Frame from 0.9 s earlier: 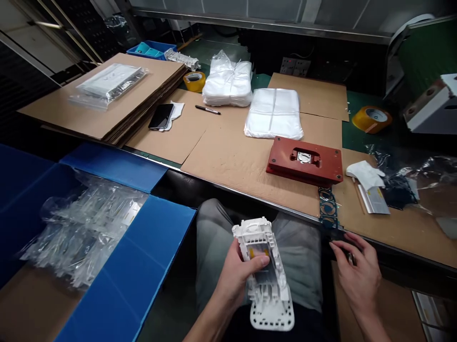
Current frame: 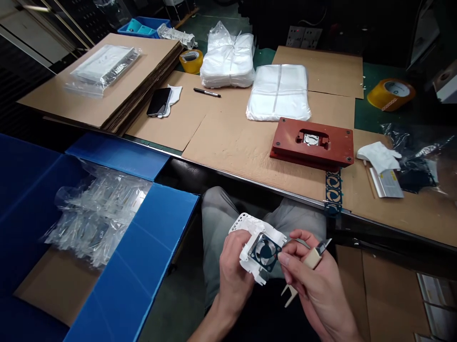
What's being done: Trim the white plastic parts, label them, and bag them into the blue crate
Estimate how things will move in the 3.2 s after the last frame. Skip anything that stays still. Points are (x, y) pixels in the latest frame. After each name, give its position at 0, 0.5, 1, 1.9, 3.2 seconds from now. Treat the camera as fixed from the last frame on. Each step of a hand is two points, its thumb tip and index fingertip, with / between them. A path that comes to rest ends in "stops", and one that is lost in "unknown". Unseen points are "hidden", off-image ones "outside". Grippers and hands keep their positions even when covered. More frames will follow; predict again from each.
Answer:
dark square label with round cutout: (266, 252) (267, 252) (268, 251) (260, 244) (265, 246)
beige-handled trimming tool: (308, 263) (310, 264) (312, 263) (307, 280) (293, 269)
right hand: (280, 252)/(290, 236) (282, 252)/(290, 235) (282, 250)/(290, 235) (279, 261)/(270, 249) (270, 257)/(269, 260)

